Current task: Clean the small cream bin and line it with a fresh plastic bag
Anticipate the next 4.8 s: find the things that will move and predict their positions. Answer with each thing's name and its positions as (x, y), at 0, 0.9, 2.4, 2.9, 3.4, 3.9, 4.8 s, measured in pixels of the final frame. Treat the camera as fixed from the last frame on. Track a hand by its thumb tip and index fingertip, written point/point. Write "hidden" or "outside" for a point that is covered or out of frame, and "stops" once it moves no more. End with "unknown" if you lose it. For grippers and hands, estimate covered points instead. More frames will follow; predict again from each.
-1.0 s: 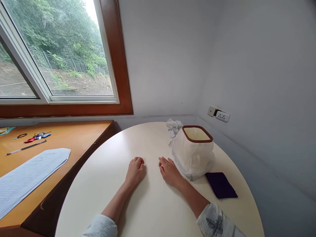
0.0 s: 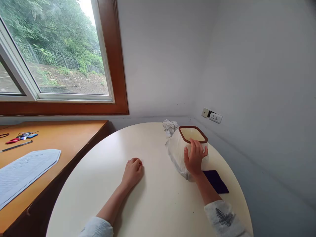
small cream bin: (191, 148) (154, 156) (146, 155) (147, 155) (147, 155) (146, 155) hidden
brown square bin rim: (193, 134) (154, 154) (157, 152) (157, 152) (162, 152) (173, 152) (171, 152)
white plastic bin liner: (183, 155) (143, 162) (137, 149) (138, 149) (140, 152) (140, 159) hidden
left hand: (139, 165)/(142, 167) (155, 173)/(136, 149) (149, 168)/(140, 151) (147, 168)/(140, 151) (151, 170)/(138, 150) (149, 169)/(133, 148) unknown
right hand: (186, 148)/(190, 140) (156, 177)/(154, 174) (157, 173)/(159, 172) (156, 173)/(159, 172) (156, 174)/(160, 169) (163, 171)/(163, 171) (162, 170)/(161, 158)

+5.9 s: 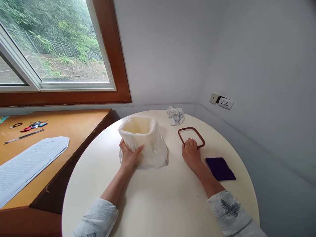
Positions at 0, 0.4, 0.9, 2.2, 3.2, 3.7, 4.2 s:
small cream bin: (140, 140) (140, 140) (140, 140) (149, 137) (149, 137) (145, 142) (145, 142)
left hand: (142, 145)/(126, 137) (142, 145)/(126, 137) (143, 145)/(126, 137) (127, 143)/(127, 145) (108, 141)/(113, 138) (108, 143)/(106, 136) (113, 144)/(111, 132)
right hand: (185, 145)/(185, 144) (186, 147)/(186, 143) (178, 147)/(180, 138) (176, 148)/(177, 148) (177, 143)/(173, 143) (182, 141)/(177, 139) (179, 143)/(175, 142)

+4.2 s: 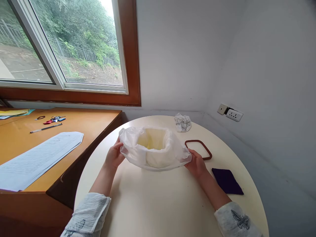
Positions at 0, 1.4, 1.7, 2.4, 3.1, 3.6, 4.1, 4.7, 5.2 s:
small cream bin: (154, 145) (153, 143) (155, 141) (170, 128) (169, 129) (169, 129) (170, 130) (171, 132) (170, 134)
white plastic bin liner: (155, 153) (155, 165) (156, 168) (169, 148) (170, 152) (172, 156) (165, 155) (161, 148) (161, 150)
left hand: (125, 144)/(124, 132) (126, 160)/(123, 161) (143, 159)/(143, 155) (162, 150)/(158, 140) (151, 144)/(151, 146) (161, 156)/(164, 152) (161, 156)/(166, 153) (161, 156)/(162, 154) (161, 159)/(162, 154)
right hand: (186, 149)/(182, 148) (189, 163)/(186, 159) (176, 167)/(174, 155) (173, 150)/(177, 142) (185, 147)/(182, 146) (174, 160)/(175, 156) unknown

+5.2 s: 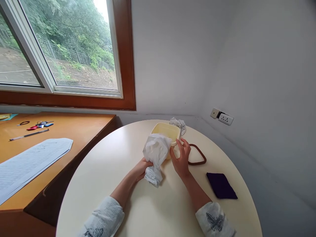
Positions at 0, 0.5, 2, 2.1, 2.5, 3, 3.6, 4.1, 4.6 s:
white plastic bin liner: (156, 155) (153, 154) (123, 137) (122, 139) (126, 142) (138, 148) (140, 160) (140, 159) (138, 170)
left hand: (156, 165)/(157, 160) (154, 167)/(156, 166) (119, 150)/(117, 147) (121, 150)/(118, 148) (126, 152)/(123, 149) (133, 158)/(133, 157) (137, 167)/(139, 168) (124, 152)/(123, 159) (134, 161)/(127, 167)
right hand: (173, 149)/(176, 140) (170, 143)/(175, 139) (171, 143)/(176, 137) (171, 143)/(178, 135) (151, 161)/(150, 153) (151, 160)/(152, 150) (150, 161)/(149, 156) (155, 159)/(156, 156) (155, 157)/(153, 156)

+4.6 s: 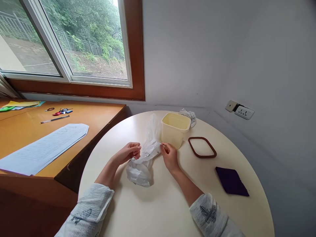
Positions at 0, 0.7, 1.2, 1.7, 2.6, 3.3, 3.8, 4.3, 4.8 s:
white plastic bin liner: (145, 157) (134, 166) (128, 153) (129, 151) (151, 165) (142, 151) (131, 145) (126, 144) (123, 140)
left hand: (142, 148)/(135, 153) (145, 144)/(147, 138) (129, 138)/(125, 136) (127, 137)/(126, 133) (149, 142)/(144, 136) (141, 148)/(140, 138) (130, 142)/(131, 137) (126, 140)/(128, 137) (120, 131)/(116, 126)
right hand: (161, 146)/(160, 145) (146, 162)/(142, 163) (145, 170)/(146, 174) (162, 164)/(163, 169) (159, 153)/(160, 147) (156, 144)/(159, 140) (157, 145)/(160, 142) (157, 145)/(158, 143) (157, 145)/(157, 143)

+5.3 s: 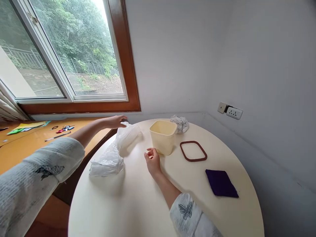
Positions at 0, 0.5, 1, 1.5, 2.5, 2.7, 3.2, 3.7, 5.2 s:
small cream bin: (163, 137) (163, 137) (162, 136) (155, 134) (154, 133) (154, 133) (155, 134) (154, 133) (153, 133)
right hand: (147, 153)/(147, 151) (161, 151)/(158, 149) (173, 146)/(174, 137) (167, 147)/(165, 139) (165, 142)/(166, 134) (166, 142)/(166, 135) (166, 142)/(167, 136) (165, 142)/(166, 136) (173, 132)/(175, 127)

